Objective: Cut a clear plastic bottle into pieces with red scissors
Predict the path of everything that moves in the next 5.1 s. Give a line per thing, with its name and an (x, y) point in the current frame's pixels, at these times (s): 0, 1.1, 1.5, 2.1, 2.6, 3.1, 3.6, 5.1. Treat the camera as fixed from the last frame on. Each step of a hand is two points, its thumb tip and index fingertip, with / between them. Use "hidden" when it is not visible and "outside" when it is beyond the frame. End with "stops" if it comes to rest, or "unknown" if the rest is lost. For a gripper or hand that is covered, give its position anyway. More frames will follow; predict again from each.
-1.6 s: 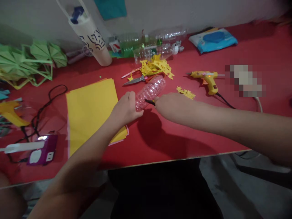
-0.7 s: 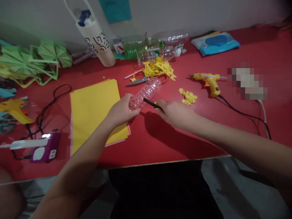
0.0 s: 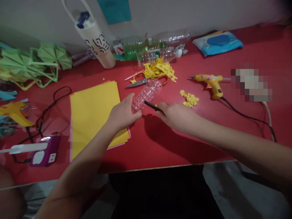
clear ribbed plastic bottle with purple neck ring: (144, 97) (144, 95) (143, 94) (142, 94) (142, 95) (143, 95) (143, 95) (137, 94)
yellow and black utility knife: (156, 108) (156, 105) (156, 106) (153, 107) (153, 107) (152, 105) (147, 108) (147, 105)
left hand: (139, 111)/(136, 100) (141, 104)/(141, 95) (140, 104)/(142, 96) (139, 103)/(141, 94) (137, 103)/(140, 93) (136, 103)/(141, 92) (136, 103)/(141, 91) (133, 103)/(134, 92)
right hand: (159, 111)/(161, 111) (159, 107)/(160, 111) (160, 108)/(162, 109) (156, 109)/(158, 110) (156, 110)/(158, 110) (155, 108)/(156, 108) (158, 114)/(154, 113) (153, 105)/(151, 106)

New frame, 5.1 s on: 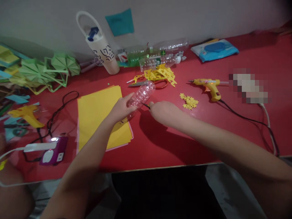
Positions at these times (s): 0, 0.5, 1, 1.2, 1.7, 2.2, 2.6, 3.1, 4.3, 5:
clear ribbed plastic bottle with purple neck ring: (139, 97) (140, 97) (140, 98) (138, 96) (138, 96) (140, 96) (144, 98) (139, 96) (126, 112) (124, 106)
yellow and black utility knife: (149, 107) (148, 106) (148, 107) (150, 108) (152, 107) (149, 105) (149, 108) (145, 103) (141, 97) (159, 82)
left hand: (136, 106)/(137, 95) (139, 109)/(136, 97) (139, 108)/(136, 91) (137, 106)/(130, 95) (139, 107)/(133, 100) (137, 106)/(134, 97) (139, 108)/(137, 97) (136, 104)/(135, 95) (129, 97)/(134, 99) (112, 90)/(124, 91)
right hand: (155, 107)/(152, 109) (154, 107)/(151, 108) (154, 109)/(151, 110) (152, 109)/(152, 110) (154, 109)/(155, 109) (152, 110)/(153, 110) (152, 111)/(152, 111) (150, 106)/(148, 108) (148, 104)/(136, 87) (148, 89)/(154, 87)

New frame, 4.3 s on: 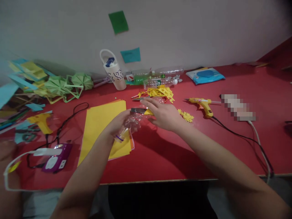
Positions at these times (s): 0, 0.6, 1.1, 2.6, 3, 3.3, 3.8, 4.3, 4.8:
clear ribbed plastic bottle with purple neck ring: (130, 123) (129, 118) (129, 120) (134, 120) (151, 131) (152, 133) (154, 135) (150, 139) (150, 139)
clear plastic bottle base: hidden (155, 112) (142, 98) (124, 93) (124, 93) (124, 93) (124, 93) (124, 93) (119, 90)
yellow and black utility knife: (145, 111) (160, 100) (151, 92) (148, 117) stops
scissors with red and yellow handles: (139, 99) (139, 99) (139, 99) (139, 99) (148, 96) (151, 89) (151, 107) (149, 112) (149, 112)
left hand: (135, 111)/(139, 112) (123, 105)/(131, 106) (124, 110)/(130, 109) (138, 121)/(137, 112) (156, 140)/(154, 123) (155, 141)/(154, 125) (159, 143)/(156, 126) (128, 101)/(115, 93) (126, 90)/(121, 87)
right hand: (150, 118)/(141, 103) (151, 104)/(156, 103) (138, 96)/(145, 95) (159, 99)/(156, 100) (157, 99)/(155, 100) (158, 96)/(158, 99) (165, 115)/(160, 110) (159, 104)/(155, 102) (153, 94)/(161, 87)

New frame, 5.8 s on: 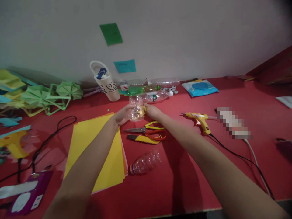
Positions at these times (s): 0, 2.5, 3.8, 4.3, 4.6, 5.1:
clear plastic bottle base: (136, 108) (137, 121) hidden (136, 128) (137, 126) (127, 120)
bunch of yellow paper scraps: hidden (139, 118) (136, 131) (139, 129) (139, 125) (127, 119)
left hand: (137, 106)/(140, 108) (142, 131)/(137, 118) unknown

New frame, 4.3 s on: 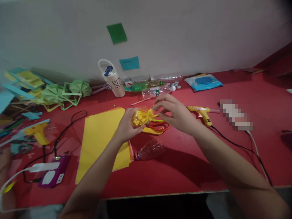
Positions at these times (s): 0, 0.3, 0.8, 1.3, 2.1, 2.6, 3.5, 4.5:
clear plastic bottle base: (140, 118) (142, 117) (132, 112) (134, 113) (140, 119) (142, 122) (147, 124) (123, 95)
bunch of yellow paper scraps: (143, 116) (143, 114) (132, 111) (134, 111) (141, 118) (142, 122) (146, 123) (123, 95)
left hand: (143, 124)/(140, 111) (142, 123)/(141, 110) (136, 118)/(130, 107) (138, 119)/(131, 108) (144, 124)/(140, 112) (145, 127)/(143, 115) (145, 127)/(146, 113) (126, 102)/(116, 90)
right hand: (160, 113)/(152, 113) (153, 120)/(143, 124) (152, 108)/(152, 108) (152, 104)/(150, 107) (146, 108)/(145, 111) (149, 129)/(144, 127) (152, 127)/(148, 132) (163, 122)/(159, 125)

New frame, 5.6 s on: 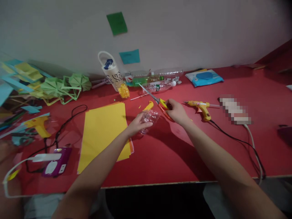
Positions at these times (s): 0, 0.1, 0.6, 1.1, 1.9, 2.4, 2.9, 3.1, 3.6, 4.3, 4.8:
clear ribbed plastic bottle with purple neck ring: (149, 120) (148, 117) (148, 123) (147, 119) (138, 118) (138, 118) (137, 118) (136, 118) (134, 117) (133, 118) (133, 120)
scissors with red and yellow handles: (158, 102) (162, 102) (166, 107) (168, 105) (165, 122) (163, 125) stops
left hand: (152, 124)/(151, 114) (151, 121)/(150, 111) (152, 132)/(149, 114) (149, 126)/(146, 113) (142, 129)/(132, 111) (141, 128)/(133, 110) (140, 128)/(132, 110) (140, 128)/(131, 110) (137, 128)/(132, 110) (131, 129)/(133, 112) (129, 130)/(135, 113)
right hand: (166, 112)/(167, 108) (167, 114)/(168, 110) (158, 121)/(164, 121) (162, 113)/(165, 119) (158, 129)/(170, 132) (156, 130)/(169, 134) (156, 130)/(170, 135) (156, 130)/(171, 134) stops

